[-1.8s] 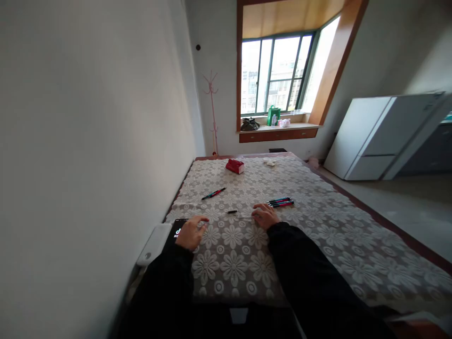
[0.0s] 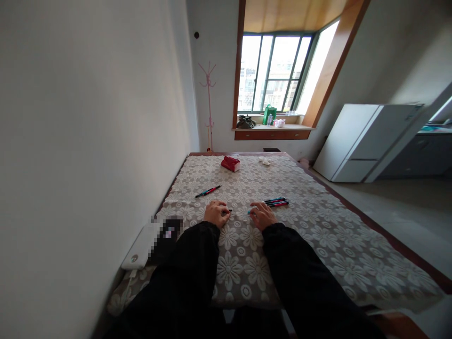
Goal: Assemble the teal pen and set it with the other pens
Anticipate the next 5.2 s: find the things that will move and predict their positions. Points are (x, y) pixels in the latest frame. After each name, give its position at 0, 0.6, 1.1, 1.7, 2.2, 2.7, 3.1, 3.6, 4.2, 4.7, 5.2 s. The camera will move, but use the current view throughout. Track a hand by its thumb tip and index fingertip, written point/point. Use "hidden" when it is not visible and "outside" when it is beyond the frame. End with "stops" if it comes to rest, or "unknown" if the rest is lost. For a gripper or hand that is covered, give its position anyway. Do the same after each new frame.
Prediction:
black pen grip section: (228, 211) (229, 210) (229, 210) (229, 211) (232, 211) (233, 210) (233, 211) (233, 212) (240, 215) (238, 217) (232, 206)
left hand: (230, 214)/(230, 214) (229, 215)/(230, 214) (234, 217)/(234, 216) (227, 211)/(228, 210) (229, 212)/(231, 211) (230, 211)/(232, 210) (229, 212)/(232, 210) (230, 213)/(233, 210) (237, 218)/(240, 215) (240, 220)/(243, 215) (232, 210)/(236, 206)
right hand: (253, 214)/(250, 214) (252, 215)/(250, 215) (248, 215)/(247, 217) (255, 211)/(253, 213) (254, 212)/(252, 214) (255, 212)/(253, 214) (255, 211)/(253, 214) (255, 212)/(253, 214) (249, 215)/(245, 215) (245, 219)/(241, 217) (244, 220)/(246, 212)

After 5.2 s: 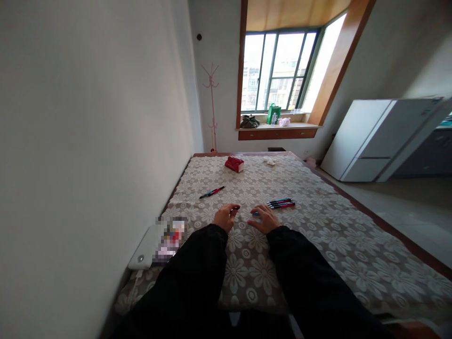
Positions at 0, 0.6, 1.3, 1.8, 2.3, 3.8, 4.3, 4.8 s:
black pen grip section: (236, 208) (238, 212) (240, 215) (238, 218) (237, 218) (246, 222) (243, 220) (240, 219)
left hand: (236, 212)/(240, 208) (237, 215)/(244, 210) (240, 219)/(247, 214) (242, 221)/(245, 218) (242, 220)/(244, 217) (253, 226)/(250, 221) (248, 221)/(248, 220) (245, 220)/(244, 219)
right hand: (249, 222)/(250, 214) (257, 211)/(257, 210) (255, 213)/(254, 213) (254, 214)/(253, 215) (253, 215)/(253, 215) (248, 220)/(253, 226) (260, 211)/(255, 205) (258, 215)/(252, 214)

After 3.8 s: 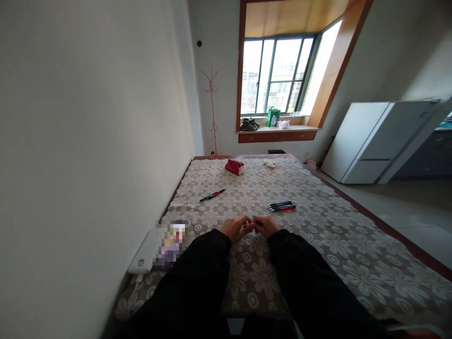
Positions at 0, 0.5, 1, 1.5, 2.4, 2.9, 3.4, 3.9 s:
left hand: (253, 229)/(251, 224) (249, 224)/(248, 223) (245, 223)/(245, 222) (246, 224)/(246, 223) (247, 225)/(247, 223) (247, 224)/(247, 224) (246, 224)/(246, 223) (239, 228)/(248, 220)
right hand: (249, 223)/(254, 229) (261, 214)/(256, 207) (258, 218)/(253, 217) (252, 222)/(245, 220) stops

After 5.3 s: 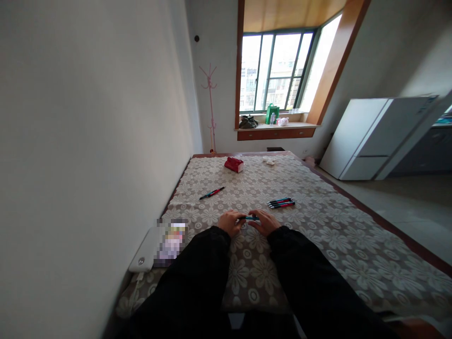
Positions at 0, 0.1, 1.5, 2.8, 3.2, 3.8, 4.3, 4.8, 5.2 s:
teal pen (barrel with black end): (251, 218) (249, 218) (249, 214) (246, 212) (246, 211) (250, 208) (254, 211) (254, 209) (284, 205)
black pen grip section: (242, 218) (242, 218) (240, 213) (236, 211) (236, 210) (241, 209) (245, 213) (245, 211) (275, 207)
left hand: (245, 222)/(248, 216) (245, 222)/(248, 217) (243, 214)/(241, 211) (230, 205)/(229, 219) (230, 204)/(227, 218) (238, 209)/(238, 212) (243, 214)/(242, 215) stops
right hand: (251, 220)/(249, 217) (252, 220)/(250, 218) (254, 214)/(253, 216) (254, 214)/(251, 212) (255, 212)/(255, 214) (263, 206)/(259, 204) (269, 207)/(266, 207) (268, 203)/(261, 205) (293, 196)/(293, 199)

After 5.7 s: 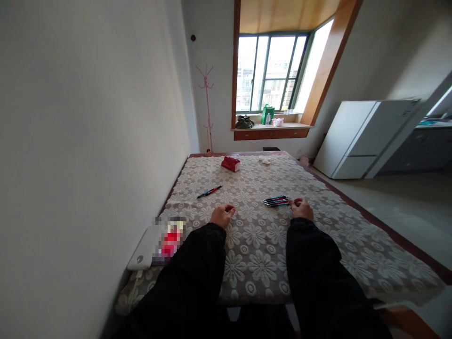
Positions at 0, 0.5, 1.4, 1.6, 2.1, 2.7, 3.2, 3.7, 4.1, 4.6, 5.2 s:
red and black pen: (213, 189) (213, 189) (221, 191) (218, 191) (220, 194) (234, 200) (241, 203) (240, 204) (243, 212) stops
teal and black pen: (206, 194) (206, 194) (206, 194) (210, 195) (218, 196) (231, 199) (225, 202) stops
left hand: (236, 210)/(236, 211) (233, 211)/(233, 208) (220, 196)/(220, 194) (215, 195)/(216, 194) (217, 197)/(218, 196) (229, 203)/(231, 201) (239, 205)/(240, 203) (240, 210)/(238, 201) (241, 212)/(242, 214) (237, 211)/(238, 217) (244, 213)/(244, 212)
right hand: (290, 201)/(295, 202) (280, 205)/(282, 205) (269, 205)/(268, 206) (268, 206)/(267, 206) (267, 206)/(267, 208) (267, 207)/(266, 208) (255, 207)/(254, 207) (248, 209)/(243, 206) (248, 213)/(246, 216) (246, 212)/(245, 216) (249, 214)/(248, 217)

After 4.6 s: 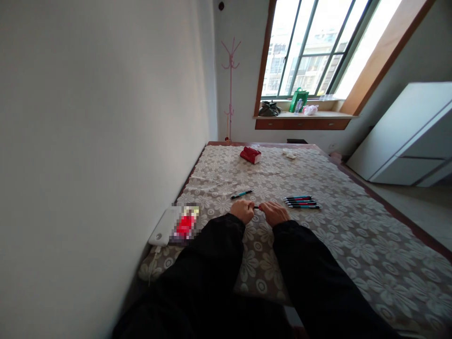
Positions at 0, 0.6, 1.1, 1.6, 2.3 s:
left hand: (253, 205)/(253, 211) (260, 208)/(260, 207) (256, 208)/(255, 211) (260, 209)/(260, 207) (221, 242)/(219, 234)

